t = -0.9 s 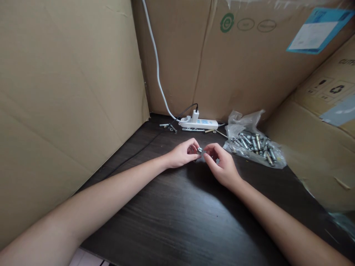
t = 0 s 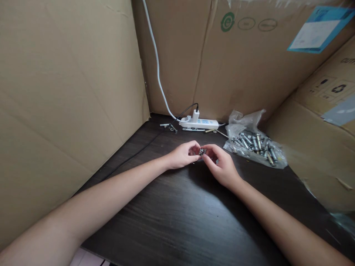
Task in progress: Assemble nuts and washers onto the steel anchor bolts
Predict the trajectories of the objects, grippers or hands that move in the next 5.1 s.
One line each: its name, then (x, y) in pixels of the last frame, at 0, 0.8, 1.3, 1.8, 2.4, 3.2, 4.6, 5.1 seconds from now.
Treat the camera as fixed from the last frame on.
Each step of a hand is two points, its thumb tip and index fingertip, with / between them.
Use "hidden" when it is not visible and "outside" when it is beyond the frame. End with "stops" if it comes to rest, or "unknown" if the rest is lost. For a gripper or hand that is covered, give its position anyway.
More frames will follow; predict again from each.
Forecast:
steel anchor bolt: (203, 152) (201, 159) (207, 151) (208, 151) (209, 149) (209, 150) (260, 131) (259, 141)
steel hex nut: (201, 151) hidden hidden (199, 150) (199, 149) hidden (263, 124) hidden
left hand: (202, 158)/(201, 154) (203, 163)/(201, 161) (200, 150)/(197, 159) (202, 155)/(199, 154) (202, 153)/(200, 153) (201, 150)/(198, 155) (200, 157)/(199, 162) (199, 157)/(197, 163)
right hand: (205, 157)/(201, 150) (203, 158)/(210, 168) (215, 147)/(218, 162) (215, 144)/(223, 161) (217, 143)/(223, 159) (217, 143)/(223, 159) (257, 133)/(261, 136) (254, 141)/(259, 144)

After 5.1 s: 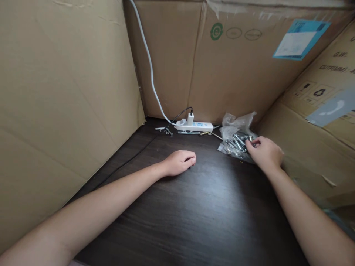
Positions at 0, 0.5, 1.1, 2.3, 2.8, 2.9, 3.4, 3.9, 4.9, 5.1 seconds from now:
steel anchor bolt: (160, 129) (160, 129) (160, 129) (190, 162) (195, 162) (196, 161) (206, 160) (209, 166) (211, 170) (214, 172)
steel anchor sleeve: (169, 132) (169, 132) (169, 132) hidden hidden hidden (188, 153) (194, 159) (199, 164) (201, 168)
left hand: (195, 160)/(193, 166) (195, 160)/(192, 167) (178, 143)/(179, 146) (184, 161)/(193, 155) (181, 152)/(187, 152) (181, 152)/(185, 152) (186, 158)/(193, 152) (189, 163)/(196, 160) (197, 167)/(199, 165) (198, 171)/(200, 167)
right hand: (247, 142)/(252, 145) (248, 142)/(250, 146) (226, 148)/(228, 152) (196, 164)/(199, 163) (197, 165)/(200, 165) (199, 164)/(200, 165) (212, 167)/(210, 168) (213, 170)/(210, 170) (214, 177)/(207, 172) (215, 176)/(210, 172)

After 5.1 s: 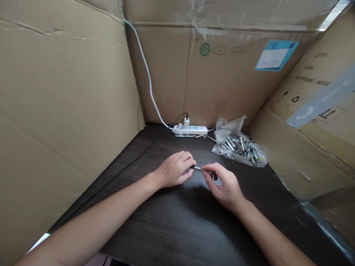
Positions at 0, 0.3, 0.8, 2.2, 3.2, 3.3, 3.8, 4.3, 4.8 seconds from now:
steel anchor bolt: (201, 169) (205, 170) (202, 166) (198, 178) (196, 171) (196, 172) (195, 173) (194, 174) (193, 176)
steel anchor sleeve: (193, 167) (197, 168) (197, 166) (197, 180) (196, 176) (196, 177) (196, 179) stops
left hand: (192, 170)/(194, 167) (193, 170)/(195, 168) (192, 168)/(193, 167) (197, 176)/(200, 173) (181, 159)/(185, 154) (181, 160)/(185, 156) (182, 163)/(185, 162) (183, 166)/(184, 166) (182, 167)/(185, 167)
right hand: (206, 174)/(202, 171) (206, 173)/(204, 167) (209, 172)/(211, 172) (202, 175)/(200, 169) (197, 184)/(192, 174) (197, 184)/(192, 175) (197, 185)/(192, 176) (195, 186)/(190, 178) (195, 188)/(190, 179)

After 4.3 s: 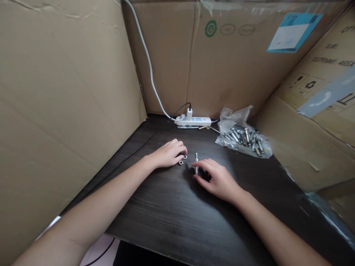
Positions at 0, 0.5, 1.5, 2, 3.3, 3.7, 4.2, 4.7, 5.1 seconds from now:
steel anchor bolt: (196, 164) (196, 165) (194, 167) (195, 165) (200, 168) (202, 168) (204, 164) (211, 169) (218, 163)
steel anchor sleeve: (196, 169) (196, 170) (194, 171) (195, 170) (201, 169) (203, 170) (206, 166) (214, 170) (221, 165)
flat steel washer: (185, 157) (185, 157) (193, 154) (195, 153) (196, 160) (197, 161) (200, 161) (205, 165) (212, 160)
left hand: (185, 156)/(186, 156) (184, 158)/(187, 158) (192, 157)/(195, 157) (192, 158)/(198, 155) (194, 160)/(198, 161) (193, 160)/(197, 158) (197, 161)/(200, 158) (195, 160)/(199, 155) (184, 152)/(186, 150)
right hand: (197, 176)/(193, 168) (197, 177)/(192, 169) (196, 180)/(190, 172) (197, 178)/(190, 168) (200, 172)/(194, 163) (200, 173)/(195, 164) (205, 164)/(202, 161) (210, 161)/(208, 165) (222, 155)/(217, 158)

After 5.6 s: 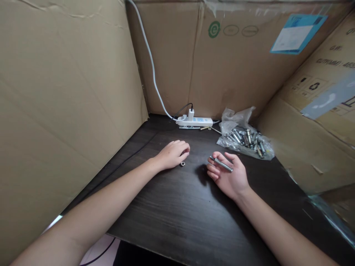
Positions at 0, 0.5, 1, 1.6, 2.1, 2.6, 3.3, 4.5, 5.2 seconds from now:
steel anchor bolt: (221, 164) (214, 169) stops
steel anchor sleeve: (224, 166) (216, 170) stops
flat steel washer: (215, 160) (207, 166) (207, 167) (209, 167) (208, 168) (206, 166) (209, 166) stops
small lock washer: (193, 156) (201, 163) (203, 164) (205, 165) (205, 167) (205, 165) (208, 165) stops
steel hex nut: (183, 164) hidden hidden hidden hidden hidden (181, 160) (202, 165) (203, 166)
left hand: (189, 154)/(188, 155) (201, 161)/(200, 165) (201, 166)/(203, 167) (202, 168)/(202, 169) (204, 171)/(206, 169) (203, 169)/(205, 165) (185, 162)/(185, 161) (204, 167)/(205, 165) (203, 165)/(203, 168)
right hand: (226, 154)/(218, 158) (215, 158)/(209, 165) (215, 159)/(209, 165) (216, 159)/(211, 165) (215, 160)/(210, 165) (214, 160)/(207, 164) (216, 158)/(211, 166) (213, 160)/(206, 168) (213, 159)/(207, 167)

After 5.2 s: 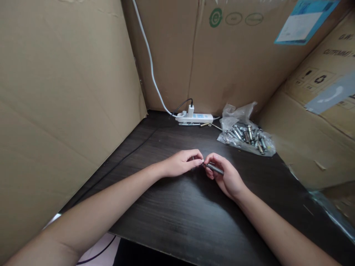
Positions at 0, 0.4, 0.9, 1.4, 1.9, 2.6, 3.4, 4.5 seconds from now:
right hand: (213, 156)/(207, 164) (213, 156)/(207, 164) (213, 155)/(207, 163) (214, 155)/(207, 163) (216, 153)/(211, 160) (216, 153)/(211, 161) (206, 162)/(207, 164) (202, 167)/(205, 168)

